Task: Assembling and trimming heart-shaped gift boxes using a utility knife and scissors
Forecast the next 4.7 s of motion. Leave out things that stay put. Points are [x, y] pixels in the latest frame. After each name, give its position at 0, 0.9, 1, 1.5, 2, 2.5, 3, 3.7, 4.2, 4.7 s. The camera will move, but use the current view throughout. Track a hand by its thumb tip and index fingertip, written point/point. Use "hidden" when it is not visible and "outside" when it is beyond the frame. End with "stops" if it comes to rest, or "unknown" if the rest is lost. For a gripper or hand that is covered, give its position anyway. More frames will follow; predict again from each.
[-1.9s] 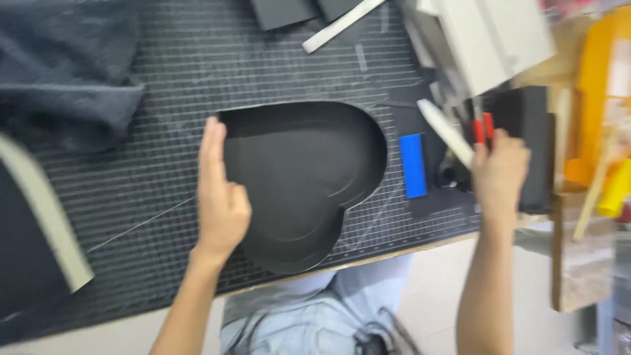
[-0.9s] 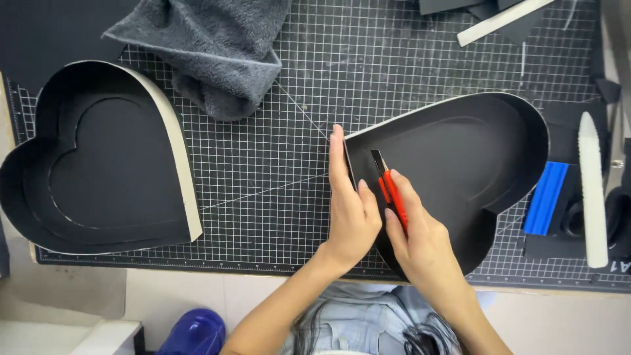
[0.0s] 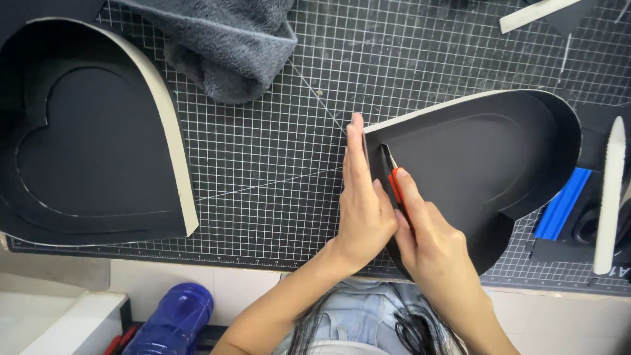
red utility knife: [398, 187] [396, 200] [397, 203] [402, 218] [405, 237] [409, 250] [413, 259] [422, 267] [437, 273] [450, 278]
left hand: [373, 182]/[350, 133] [385, 180]/[347, 133] [387, 180]/[348, 135] [374, 194]/[350, 133] [368, 187]/[351, 135] [370, 191]/[351, 135] [370, 189]/[349, 136] [368, 191]/[350, 136] [371, 202]/[353, 137] [370, 201]/[355, 137]
right hand: [396, 220]/[402, 176] [403, 234]/[400, 187] [404, 237]/[401, 190] [404, 252]/[405, 205] [410, 271]/[408, 225] [412, 286]/[412, 239] [422, 298]/[416, 253] [437, 306]/[424, 261] [457, 312]/[432, 268] [472, 313]/[440, 271]

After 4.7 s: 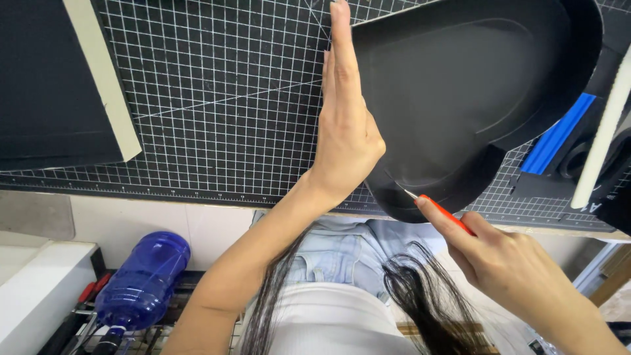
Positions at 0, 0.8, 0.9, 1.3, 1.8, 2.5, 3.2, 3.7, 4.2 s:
black heart-shaped box: [463, 87] [458, 75] [457, 74] [454, 67] [445, 67] [436, 63] [433, 64] stops
red utility knife: [436, 209] [430, 188] [416, 176] [391, 160] [380, 157] [368, 161] [377, 151] [375, 156] [366, 157]
right hand: [453, 245]/[426, 203] [428, 208]/[436, 155] [411, 198]/[416, 143] [391, 188]/[391, 136] [382, 186]/[382, 133] [372, 193]/[371, 140] [377, 178]/[379, 128] [375, 185]/[377, 135] [369, 189]/[368, 135]

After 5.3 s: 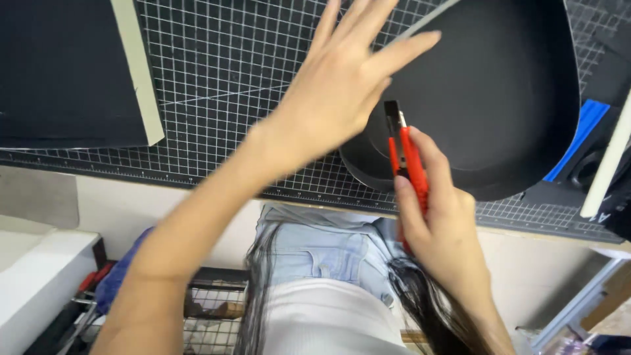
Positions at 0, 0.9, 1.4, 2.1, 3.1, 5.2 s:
black heart-shaped box: [469, 91] [457, 92] [454, 93] [451, 95] [446, 92] [449, 108]
red utility knife: [406, 163] [373, 165] [371, 171] [383, 182] [411, 186] [391, 159]
left hand: [381, 81]/[432, 38] [387, 90]/[444, 30] [387, 89]/[444, 29] [392, 87]/[440, 31] [384, 83]/[435, 33] [384, 80]/[423, 19]
right hand: [403, 184]/[412, 134] [371, 196]/[378, 145] [371, 206]/[374, 153] [391, 214]/[380, 164] [435, 212]/[403, 173] [396, 185]/[388, 138]

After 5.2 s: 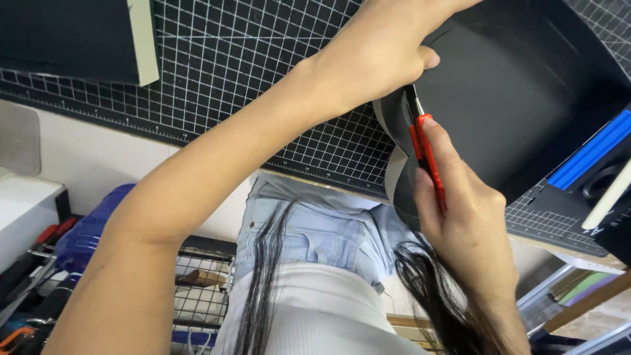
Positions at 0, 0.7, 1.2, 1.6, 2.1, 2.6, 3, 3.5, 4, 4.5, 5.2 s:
black heart-shaped box: [498, 99] [491, 101] [490, 101] [499, 101] [511, 102] [506, 96] [502, 95] [496, 96] [499, 94] [494, 92] [490, 90]
red utility knife: [426, 146] [423, 159] [428, 168] [443, 162] [429, 151] [427, 145] [423, 144] [424, 150] [426, 146] [417, 144] [411, 150]
right hand: [426, 176]/[429, 123] [431, 188]/[426, 139] [436, 192]/[430, 147] [438, 184]/[452, 139] [424, 174]/[437, 131] [422, 172]/[438, 130] [418, 172]/[434, 128] [424, 176]/[431, 132] [423, 174]/[438, 128] [416, 173]/[424, 124] [415, 180]/[416, 130]

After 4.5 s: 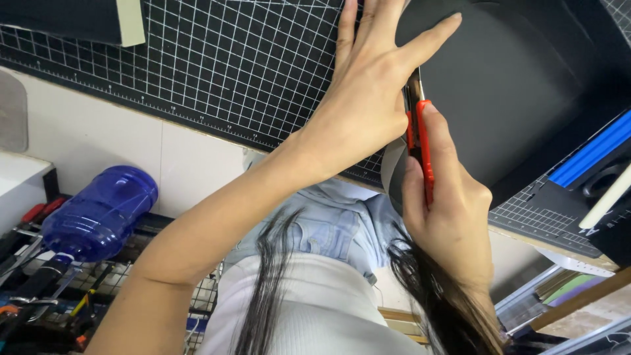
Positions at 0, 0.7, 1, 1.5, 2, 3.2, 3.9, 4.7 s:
black heart-shaped box: [505, 81] [501, 78] [500, 78] [497, 80] [494, 82] [495, 84] [493, 87] [498, 88]
red utility knife: [421, 132] [414, 138] [413, 141] [418, 147] [425, 151] [442, 154] [443, 160] [454, 161]
left hand: [383, 97]/[459, 20] [386, 101]/[457, 18] [393, 102]/[457, 17] [396, 106]/[458, 17] [380, 99]/[454, 16] [374, 96]/[455, 15] [375, 93]/[460, 8] [376, 86]/[459, 10]
right hand: [417, 163]/[430, 111] [416, 171]/[421, 117] [416, 174]/[421, 121] [424, 180]/[425, 128] [438, 184]/[429, 134] [465, 181]/[440, 144] [466, 189]/[441, 150] [480, 191]/[451, 156]

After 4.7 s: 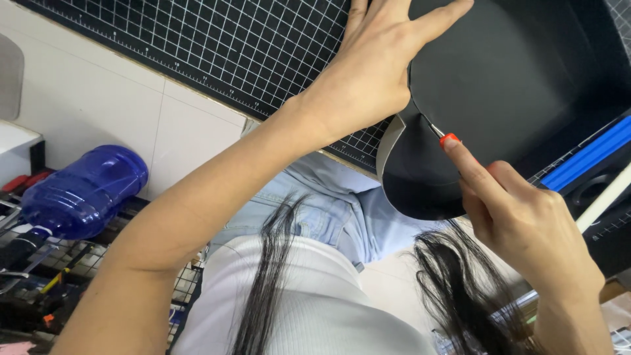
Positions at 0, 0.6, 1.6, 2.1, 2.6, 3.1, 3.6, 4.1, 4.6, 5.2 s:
black heart-shaped box: [505, 75] [544, 63] [571, 21] [577, 14] [573, 15] [565, 16] [554, 23] [552, 26] [556, 47] [558, 50]
red utility knife: [455, 150] [499, 158] [489, 101] [497, 111] [487, 106] [482, 102] [472, 114] [465, 134] [486, 139] [450, 107]
left hand: [385, 67]/outside [419, 4]/outside [462, 48]/outside [463, 42]/outside [461, 40]/outside [459, 46]/outside [457, 47]/outside [460, 47]/outside [455, 10]/outside [418, 65]/outside
right hand: [477, 183]/[452, 143] [486, 178]/[522, 126] [474, 133]/[511, 80] [479, 141]/[517, 89] [470, 137]/[507, 88] [466, 135]/[501, 81] [460, 150]/[489, 94] [458, 172]/[475, 116] [476, 167]/[499, 120] [436, 134]/[471, 86]

